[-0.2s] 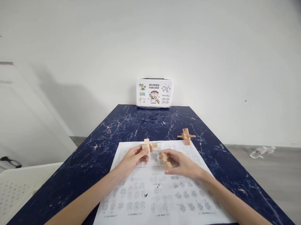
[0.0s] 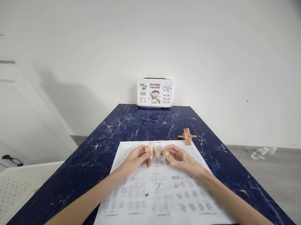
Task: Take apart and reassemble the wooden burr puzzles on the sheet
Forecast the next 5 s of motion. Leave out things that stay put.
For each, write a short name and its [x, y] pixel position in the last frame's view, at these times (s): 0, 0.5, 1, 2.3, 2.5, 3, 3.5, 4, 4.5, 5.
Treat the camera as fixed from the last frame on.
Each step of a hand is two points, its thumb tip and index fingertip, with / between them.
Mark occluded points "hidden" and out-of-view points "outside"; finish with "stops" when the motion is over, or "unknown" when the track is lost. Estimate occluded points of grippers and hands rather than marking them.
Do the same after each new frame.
pale wooden burr puzzle: [153, 150] [155, 154] [156, 155] [157, 154] [157, 154] [157, 155] [157, 156] [158, 158] [157, 160] [155, 166]
pale notched wooden block: [168, 156] [172, 154] [168, 158] [165, 149] [164, 149] [160, 155] hidden hidden hidden hidden
left hand: [154, 151]/[153, 153] [154, 152]/[154, 160] [155, 153]/[155, 160] [154, 152]/[155, 154] [154, 152]/[155, 154] [154, 151]/[154, 152] [155, 154]/[160, 151] [156, 158]/[159, 151] [160, 169]/[160, 146] [163, 180]/[161, 149]
right hand: [169, 165]/[163, 151] [174, 157]/[164, 149] [168, 166]/[160, 150] [169, 149]/[162, 146] [167, 152]/[161, 146] [163, 159]/[158, 156] [162, 158]/[157, 155] [163, 158]/[157, 155] [162, 162]/[156, 160] [158, 171]/[155, 172]

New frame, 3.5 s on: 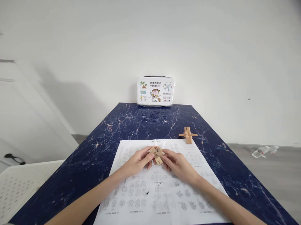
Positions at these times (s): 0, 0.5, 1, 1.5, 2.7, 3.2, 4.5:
pale wooden burr puzzle: [158, 155] [158, 156] [157, 158] [156, 164] [167, 144] [182, 140] [182, 140]
left hand: [156, 153]/[160, 150] [156, 156]/[159, 150] [160, 167]/[160, 145] [163, 178]/[161, 148] [160, 166]/[157, 144] [159, 164]/[158, 152] [156, 167]/[157, 170]
right hand: [163, 157]/[157, 154] [163, 157]/[157, 153] [162, 161]/[156, 159] [158, 170]/[155, 170] [173, 142]/[173, 155] [175, 140]/[175, 147] [165, 152]/[167, 160]

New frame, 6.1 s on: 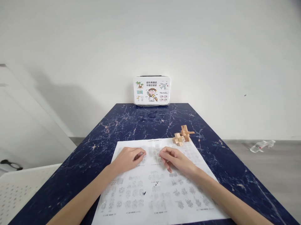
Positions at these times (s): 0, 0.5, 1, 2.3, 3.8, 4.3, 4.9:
brown wooden slat with side notch: [185, 133] [185, 133] [185, 133] [185, 133] [185, 133] [174, 135] [151, 158]
brown wooden slat with slot: [184, 130] [184, 130] [184, 130] [184, 130] [185, 131] [175, 134] [149, 156]
tan notched wooden slat: [190, 133] [190, 133] [190, 133] [190, 133] [188, 135] [169, 135] [145, 159]
left hand: [143, 154]/[144, 156] [143, 154]/[145, 156] [144, 156]/[146, 157] [145, 158]/[147, 159] [143, 159]/[146, 161] [144, 159]/[146, 159] [154, 178]/[150, 145]
right hand: [160, 152]/[163, 161] [160, 152]/[164, 160] [160, 153]/[163, 161] [159, 157]/[162, 164] [188, 133]/[188, 134] [179, 139]/[178, 137] [159, 157]/[156, 156]

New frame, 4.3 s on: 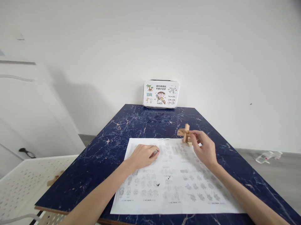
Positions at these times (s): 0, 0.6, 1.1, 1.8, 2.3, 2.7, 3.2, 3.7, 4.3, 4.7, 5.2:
brown wooden slat with side notch: [186, 133] [164, 152] [164, 156] [164, 153] [163, 156] [162, 156] [161, 156] [162, 158] [163, 155] [166, 156] [166, 158]
brown wooden slat with slot: [186, 132] [162, 150] [162, 152] [163, 149] [163, 149] [163, 151] [162, 150] stops
tan notched wooden slat: [182, 132] [159, 152] [159, 155] [158, 151] [167, 152] [167, 153] [167, 153] [166, 154] [159, 153] [159, 155] [161, 156]
left hand: [157, 153]/[158, 153] [168, 169]/[163, 140] [166, 170]/[164, 144] [166, 165]/[164, 143] [164, 149]/[165, 148] [163, 148]/[164, 151] [163, 150]/[165, 150] [164, 150]/[164, 153] [167, 170]/[165, 144] [171, 173]/[167, 156] [163, 151]/[160, 158]
right hand: [192, 135]/[190, 135] [172, 151]/[168, 150] [172, 152]/[169, 154] [170, 152]/[166, 150] [169, 154]/[166, 152] [169, 154]/[169, 156] [168, 155]/[168, 156] [168, 155]/[169, 157] [169, 156]/[169, 156] [168, 157]/[166, 147] [170, 153]/[166, 153]

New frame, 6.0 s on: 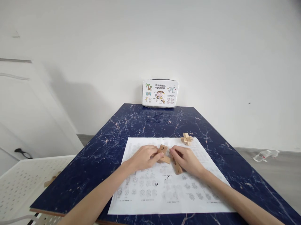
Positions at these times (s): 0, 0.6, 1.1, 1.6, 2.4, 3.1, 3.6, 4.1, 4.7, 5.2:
brown wooden slat with side notch: [177, 166] [177, 163] [178, 165] [178, 165] [178, 165] [178, 165] [164, 161] [161, 164] [142, 142] [139, 141]
brown wooden slat with slot: [162, 151] [159, 146] [166, 154] [173, 144] [177, 160] [176, 161] [173, 161] [168, 163] [145, 140] [140, 138]
tan notched wooden slat: [165, 159] [164, 152] [164, 165] [161, 162] [158, 153] [157, 156] [157, 160] [146, 150] [125, 146] [122, 142]
left hand: [163, 154]/[156, 162] [161, 147]/[154, 156] [168, 160]/[160, 163] [165, 157]/[161, 161] [156, 149]/[149, 154] [158, 152]/[157, 149] [168, 168]/[168, 156] [169, 175]/[170, 159] [148, 141]/[142, 139] [143, 139]/[140, 136]
right hand: [171, 149]/[177, 159] [173, 147]/[179, 157] [169, 155]/[172, 162] [182, 141]/[184, 149] [175, 146]/[180, 156] [173, 149]/[173, 150] [171, 152]/[169, 148] [172, 154]/[167, 148] [175, 149]/[173, 144] [181, 139]/[183, 136]

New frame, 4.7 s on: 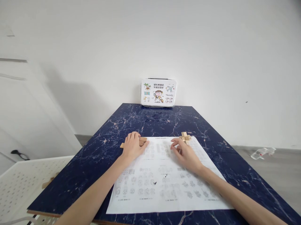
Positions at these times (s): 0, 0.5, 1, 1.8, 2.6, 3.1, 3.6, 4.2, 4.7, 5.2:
pale wooden burr puzzle: [185, 137] [184, 138] [185, 137] [185, 137] [168, 146] [164, 154] [162, 153] [162, 153] [162, 154] [163, 156]
brown wooden slat with side notch: [141, 142] [137, 141] [127, 140] [131, 140] stops
brown wooden slat with slot: [143, 140] [139, 138] [131, 136] [135, 136] stops
left hand: [147, 141]/[141, 139] [142, 139]/[138, 136] [149, 143]/[147, 139] [149, 145]/[149, 141] [159, 152]/[158, 146] [167, 166]/[165, 150] [167, 165]/[164, 149] [166, 165]/[162, 151] [164, 165]/[163, 149] [164, 168]/[164, 151]
right hand: [174, 148]/[172, 144] [180, 138]/[182, 135] [184, 135]/[185, 133] [180, 136]/[182, 133] [174, 143]/[175, 151] [172, 154]/[174, 158] [169, 152]/[168, 153] [167, 153]/[171, 157] [167, 156]/[167, 152] [168, 158]/[166, 156]

